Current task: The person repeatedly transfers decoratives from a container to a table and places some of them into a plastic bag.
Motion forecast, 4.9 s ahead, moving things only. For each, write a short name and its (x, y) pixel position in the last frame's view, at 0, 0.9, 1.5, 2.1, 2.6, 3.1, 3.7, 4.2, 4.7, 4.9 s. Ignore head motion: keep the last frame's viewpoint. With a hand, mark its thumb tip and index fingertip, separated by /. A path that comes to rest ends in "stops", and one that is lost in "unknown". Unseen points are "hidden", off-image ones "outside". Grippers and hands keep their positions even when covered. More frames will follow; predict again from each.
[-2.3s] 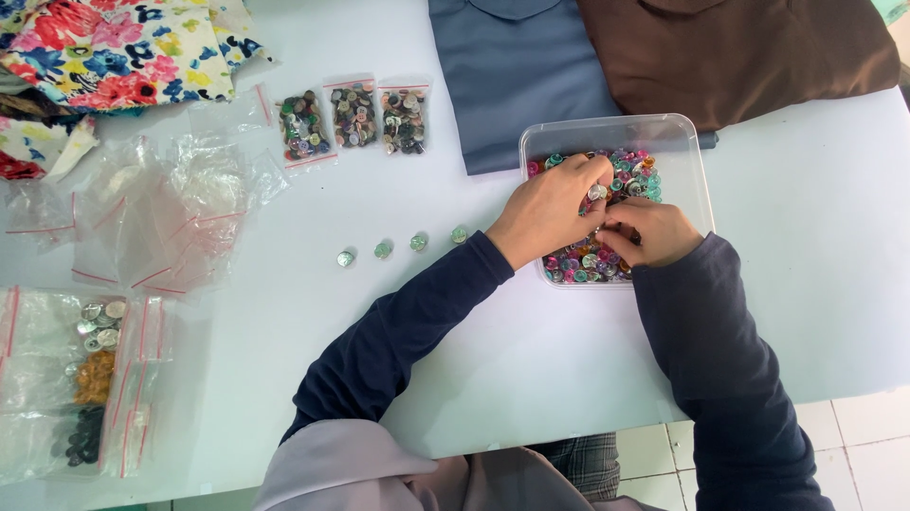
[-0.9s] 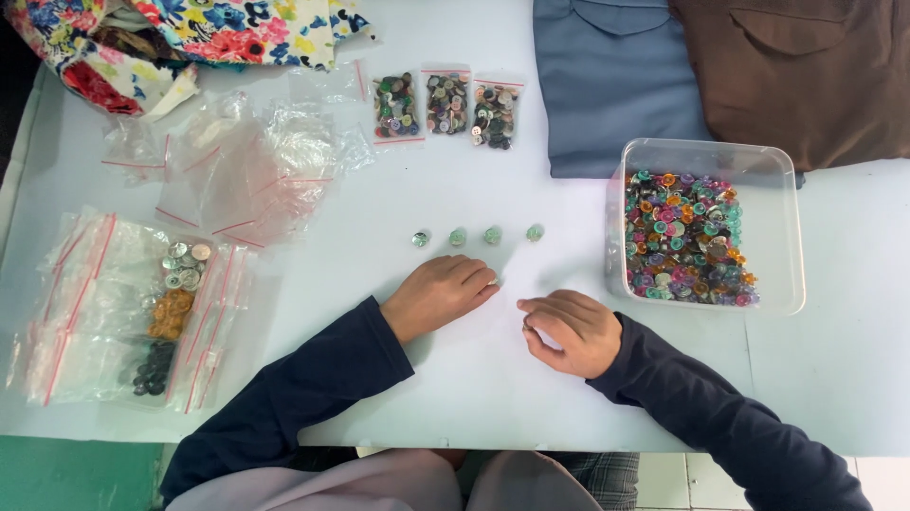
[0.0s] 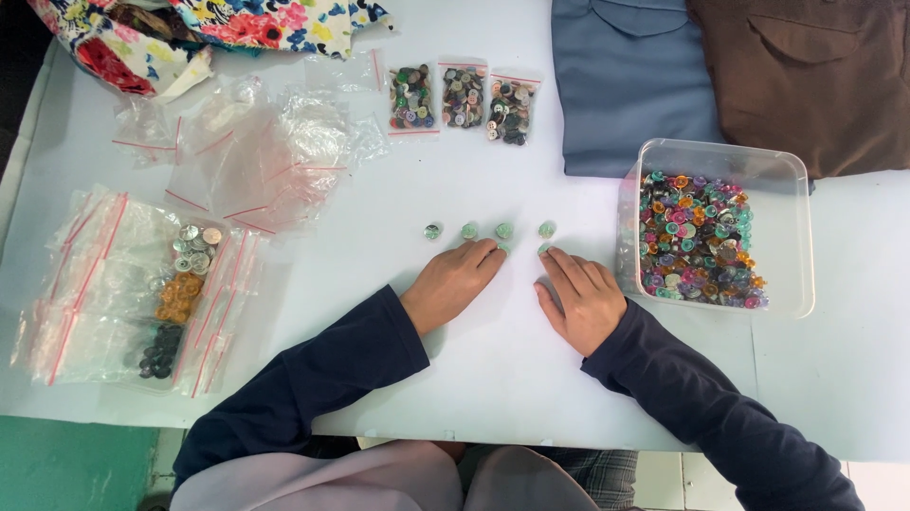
pale green shiny button: hidden hidden hidden hidden hidden hidden hidden hidden (702, 216) (669, 204)
left hand: (494, 262)/(496, 257) (618, 260)/(641, 241) (651, 270)/(657, 235) (660, 259)/(671, 231) (710, 225)/(721, 208) (722, 233)/(726, 214) (720, 231)/(714, 224) (726, 232)/(710, 221) (704, 220)/(686, 217) (675, 209)/(671, 195)
right hand: (540, 282)/(543, 258) (652, 300)/(654, 311) (647, 288)/(675, 233) (668, 262)/(677, 235) (732, 224)/(721, 202) (729, 232)/(719, 205) (727, 230)/(723, 211) (733, 222)/(735, 212) (704, 227)/(708, 223) (707, 224)/(708, 216)

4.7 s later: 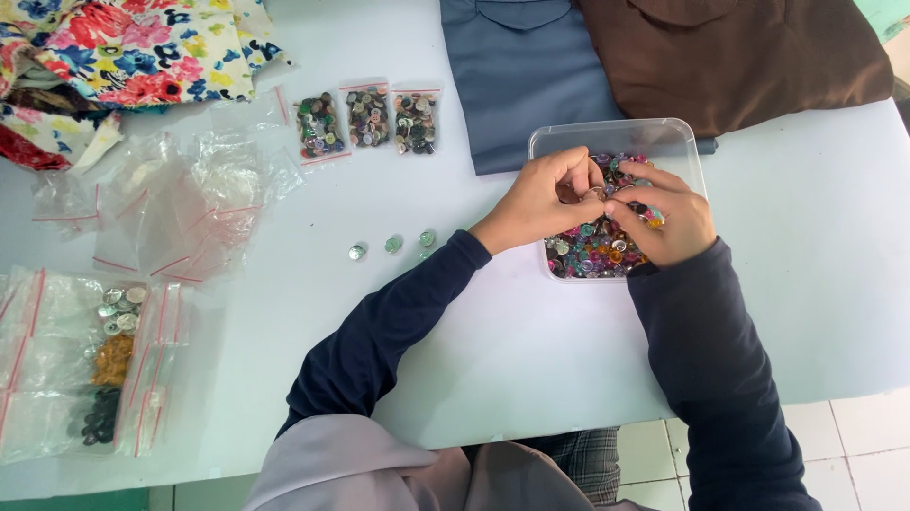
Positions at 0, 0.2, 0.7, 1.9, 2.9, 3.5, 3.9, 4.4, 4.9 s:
pale green shiny button: (599, 193) (561, 187) (386, 261) (356, 276) stops
pale green shiny button: hidden hidden (536, 258) (399, 261) stops
left hand: (598, 197)/(581, 197) (563, 192)/(557, 179) (386, 272)/(389, 260) (355, 289)/(353, 277) (513, 248)/(520, 228) (576, 241)/(569, 226) (566, 245)/(568, 236) (594, 208)/(621, 196) (601, 199)/(621, 174)
right hand: (610, 202)/(613, 198) (608, 199)/(607, 191) (523, 265)/(521, 248) (396, 268)/(392, 269) (580, 218)/(561, 207) (570, 288)/(570, 247) (576, 268)/(582, 245) (629, 221)/(607, 199) (631, 202)/(617, 180)

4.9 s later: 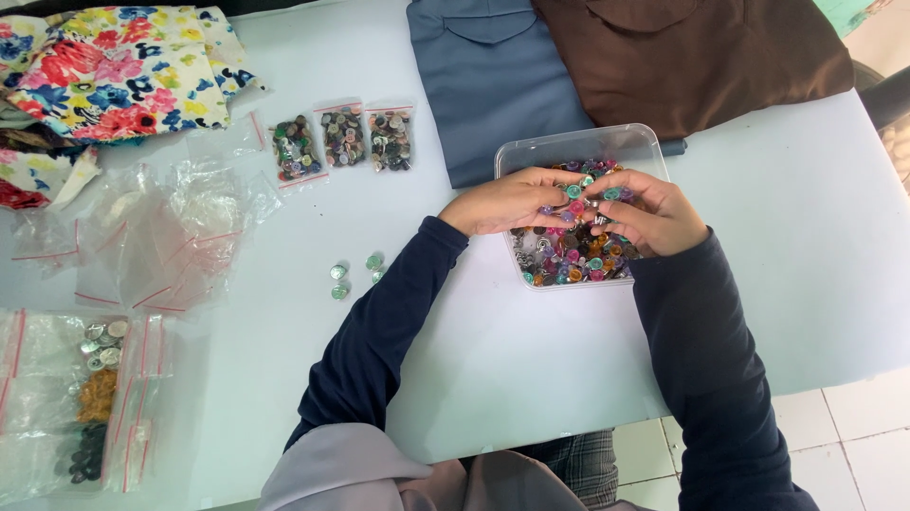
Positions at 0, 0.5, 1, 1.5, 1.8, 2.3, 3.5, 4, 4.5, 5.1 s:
pale green shiny button: hidden hidden hidden hidden hidden hidden hidden (393, 329) (285, 330) (283, 316)
pale green shiny button: hidden hidden hidden hidden hidden hidden hidden (421, 319) (325, 330) (286, 287)
left hand: (572, 206)/(591, 180) (565, 203)/(590, 178) (569, 201)/(602, 179) (567, 197)/(594, 176) (563, 198)/(589, 205) (571, 195)/(595, 173) (511, 257)/(498, 256) (408, 337)/(401, 326) (301, 334)/(291, 324) (289, 313)/(286, 304)
right hand: (604, 205)/(589, 185) (615, 203)/(590, 179) (616, 215)/(597, 173) (555, 227)/(571, 202) (555, 224)/(571, 206) (583, 206)/(576, 194) (580, 254)/(588, 260) (430, 318)/(429, 325) (339, 325)/(335, 333) (297, 288)/(302, 287)

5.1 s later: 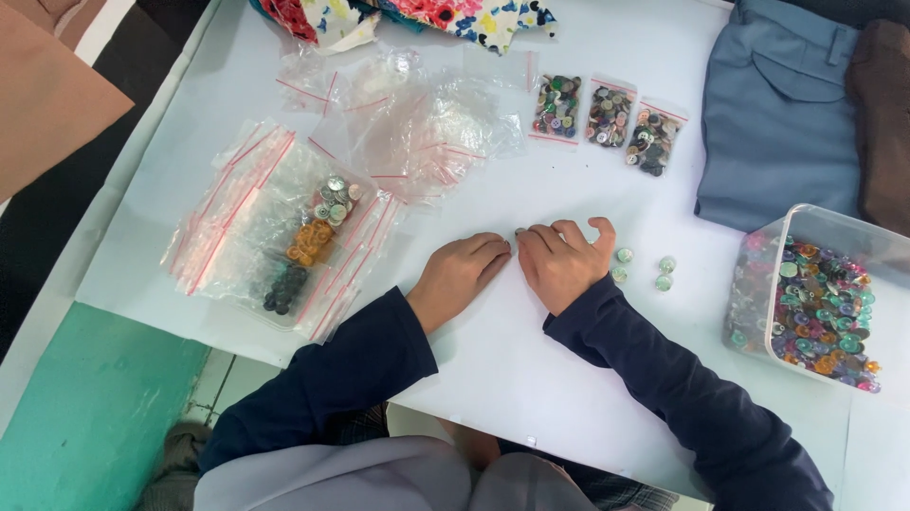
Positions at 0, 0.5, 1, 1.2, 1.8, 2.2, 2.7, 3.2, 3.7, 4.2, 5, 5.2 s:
pale green shiny button: (505, 259) (505, 248) hidden hidden hidden hidden hidden (512, 239) stops
small clear zip bag: hidden hidden hidden (459, 178) (463, 191) (463, 194) (506, 250) (605, 308) (576, 272) (616, 307) (590, 324) (581, 331)
left hand: (504, 257)/(506, 248) (509, 256)/(507, 241) (467, 231)/(467, 190) (470, 235)/(479, 201) (465, 223)/(469, 201) (471, 219)/(464, 216) (489, 277)/(494, 269) (599, 313)/(615, 259) (600, 284)/(588, 290) (596, 323)/(619, 312) (611, 294)/(612, 298) (586, 301)/(598, 305)
right hand: (526, 239)/(528, 240) (521, 246)/(520, 239) (483, 255)/(477, 228) (485, 257)/(483, 227) (487, 257)/(488, 224) (487, 258)/(487, 227) (504, 280)/(505, 243) (624, 290)/(617, 287) (596, 285)/(598, 279) (661, 274)/(635, 280) (619, 282)/(612, 279) (612, 286)/(611, 281)

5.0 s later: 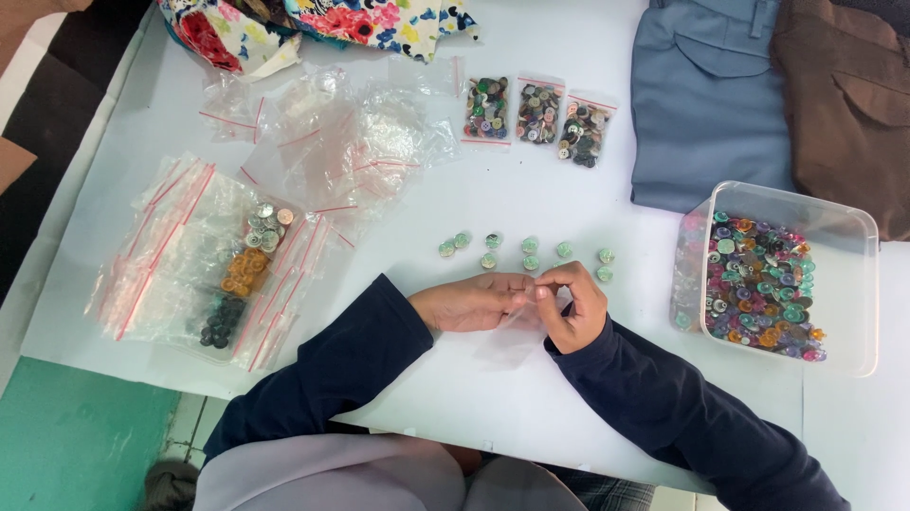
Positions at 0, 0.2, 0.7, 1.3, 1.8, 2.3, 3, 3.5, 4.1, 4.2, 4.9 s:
pale green shiny button: (492, 240) (492, 240) (492, 240) (492, 240) (492, 240) (492, 240) (492, 240) (492, 240) (492, 240) (492, 240) (511, 241)
pale green shiny button: (563, 248) (563, 248) (563, 248) (563, 248) (563, 248) (563, 248) (563, 248) (557, 256) (547, 268) hidden hidden
pale green shiny button: (560, 268) (560, 268) (560, 268) (560, 268) (560, 268) (560, 268) (560, 268) (560, 269) (541, 273) (520, 294) hidden
pale green shiny button: (530, 263) (530, 263) (530, 263) (530, 263) (530, 263) (521, 269) (505, 279) hidden hidden hidden hidden
small clear zip bag: (520, 326) (518, 334) (500, 305) (491, 305) (472, 296) (472, 289) (480, 303) (476, 302) (476, 308) (479, 309) (469, 343)
left hand: (535, 295)/(542, 298) (523, 303)/(539, 304) (513, 276)/(546, 290) (521, 277)/(534, 297) (475, 269)/(510, 291) (473, 251)/(515, 279) (498, 283)/(522, 302) (490, 276)/(526, 290) (499, 292)/(530, 298) (504, 292)/(528, 300) (474, 339)/(510, 355)
right hand: (543, 282)/(538, 279) (539, 287)/(537, 282) (530, 297)/(534, 276) (531, 301)/(534, 305) (541, 268)/(540, 249) (534, 262)/(523, 253) (512, 301)/(508, 287) (568, 278)/(561, 250) (538, 280)/(532, 263) (524, 295)/(514, 284) (484, 268)/(486, 235)

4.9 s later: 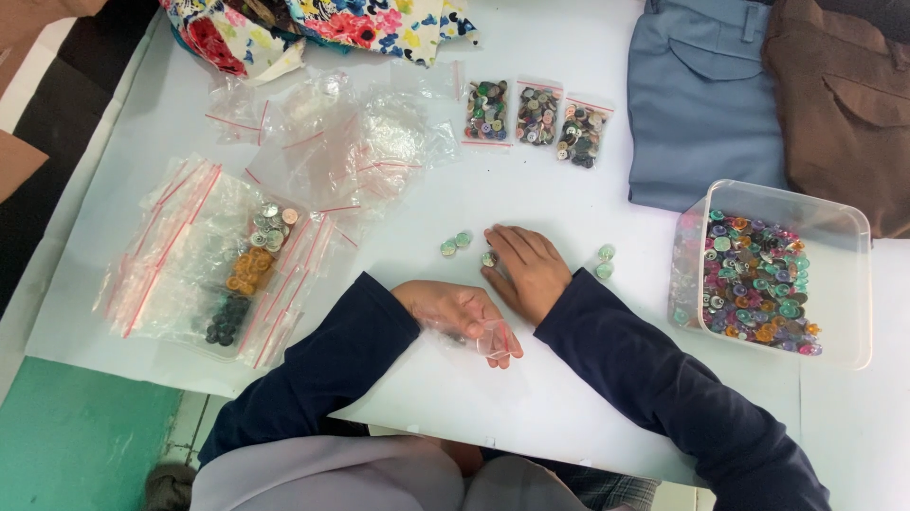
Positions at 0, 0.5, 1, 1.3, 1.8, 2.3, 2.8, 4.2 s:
pale green shiny button: (489, 258) (527, 241) hidden hidden hidden hidden hidden hidden
pale green shiny button: (448, 248) (448, 248) (448, 248) (448, 248) (506, 266) (576, 287) hidden hidden
pale green shiny button: (464, 238) (464, 238) (464, 238) (461, 239) (515, 263) (576, 290) hidden hidden
small clear zip bag: (472, 338) (474, 305) (474, 294) (476, 335) (485, 312) (540, 306) (534, 273) (559, 284)
left hand: (477, 333)/(513, 350) (483, 279)/(522, 305) (484, 268)/(521, 286) (495, 344)/(515, 348) (496, 297)/(523, 315) (570, 293)/(577, 307) (539, 231)/(574, 253) (546, 263)/(588, 264)
right hand: (486, 266)/(487, 233) (517, 240)/(515, 232) (523, 253)/(507, 241) (471, 268)/(459, 237) (508, 273)/(495, 263) (578, 296)/(582, 286) (597, 275)/(596, 249) (549, 306)/(562, 261)

